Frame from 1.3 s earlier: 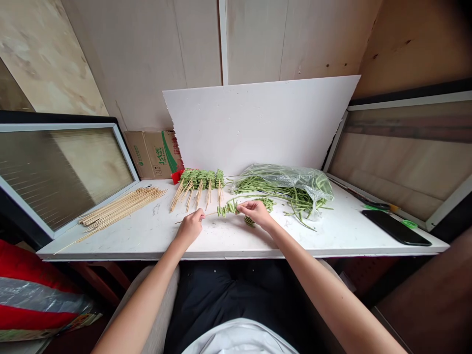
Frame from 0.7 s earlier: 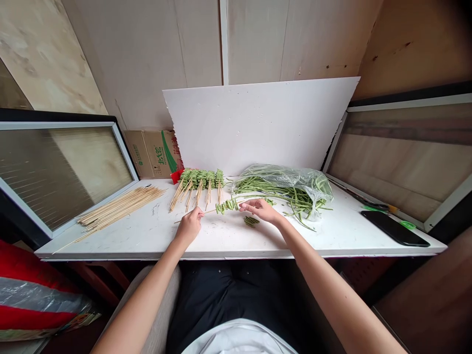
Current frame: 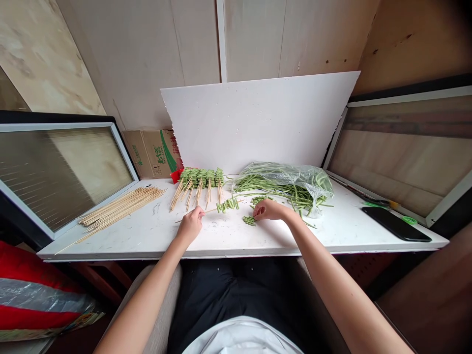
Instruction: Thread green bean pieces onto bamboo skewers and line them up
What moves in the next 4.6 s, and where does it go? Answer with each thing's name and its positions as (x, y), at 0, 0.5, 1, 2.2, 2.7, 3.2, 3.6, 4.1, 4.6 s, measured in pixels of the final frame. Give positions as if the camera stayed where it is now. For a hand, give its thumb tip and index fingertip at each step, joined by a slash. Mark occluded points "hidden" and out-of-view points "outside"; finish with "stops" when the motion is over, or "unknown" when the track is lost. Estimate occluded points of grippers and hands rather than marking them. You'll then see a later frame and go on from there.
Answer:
short green bean piece: (254, 214) (250, 201) (243, 202) (244, 201) (243, 202) stops
right hand: (255, 222)/(255, 217) (251, 202)/(252, 205) (245, 201)/(245, 207) (247, 200)/(245, 206) (245, 201)/(242, 205) (244, 200)/(243, 204) stops

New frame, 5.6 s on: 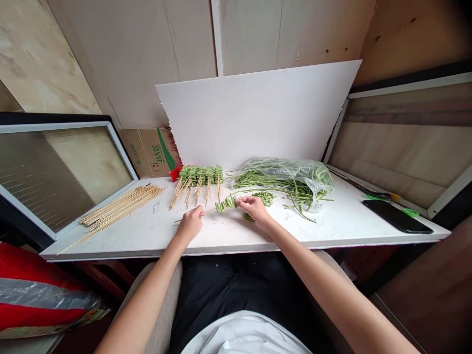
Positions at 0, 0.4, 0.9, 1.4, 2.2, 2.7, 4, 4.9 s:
short green bean piece: hidden hidden hidden (252, 212) (244, 196) stops
right hand: (237, 199)/(238, 204) (236, 197)/(236, 199) (255, 213)/(251, 213) (254, 221)/(252, 215) (247, 196)/(246, 201) (245, 197)/(244, 201) (244, 198)/(243, 203) (241, 196)/(240, 200)

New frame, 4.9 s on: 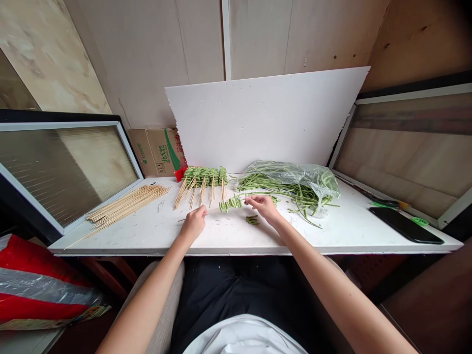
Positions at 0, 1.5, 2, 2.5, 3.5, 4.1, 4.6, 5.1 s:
short green bean piece: hidden hidden hidden hidden hidden (254, 215) (250, 202) (248, 200)
right hand: (246, 198)/(245, 202) (246, 204)/(246, 208) (247, 199)/(245, 202) (246, 202)/(245, 205) (254, 200)/(251, 201) (252, 218)/(253, 218) (251, 203)/(251, 205) (251, 200)/(249, 204)

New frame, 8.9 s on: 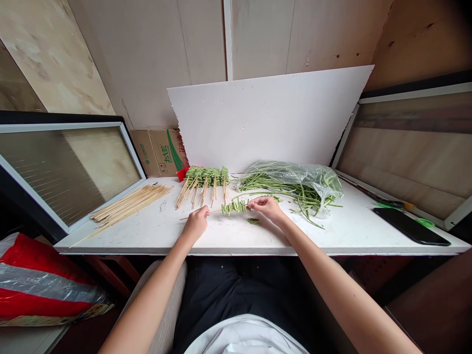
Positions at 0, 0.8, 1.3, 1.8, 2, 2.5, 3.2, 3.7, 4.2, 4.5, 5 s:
short green bean piece: hidden hidden (255, 217) (255, 209) (252, 202) stops
right hand: (249, 205)/(249, 208) (249, 207)/(249, 210) (255, 217)/(255, 215) (252, 216)/(254, 214) (252, 202)/(252, 204) (253, 201)/(250, 202) (253, 203)/(250, 205) stops

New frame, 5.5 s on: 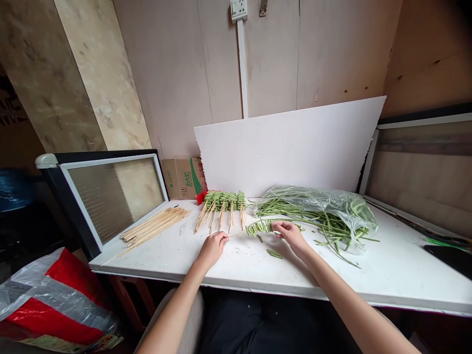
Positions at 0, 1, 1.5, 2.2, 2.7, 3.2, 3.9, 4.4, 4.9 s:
bamboo skewer with green bean pieces: (247, 231) (239, 226) (240, 227) (240, 227) (215, 210) (205, 199) (207, 201) stops
left hand: (226, 239)/(228, 242) (216, 237)/(221, 237) (216, 238)/(222, 237) (218, 237)/(222, 238) (209, 228)/(211, 226) (197, 212)/(198, 211) (203, 209)/(203, 206) (204, 207)/(202, 204) (214, 202)/(209, 196)
right hand: (273, 223)/(273, 230) (260, 242)/(264, 243) (269, 237)/(268, 241) (294, 222)/(293, 226) (291, 220)/(288, 221) stops

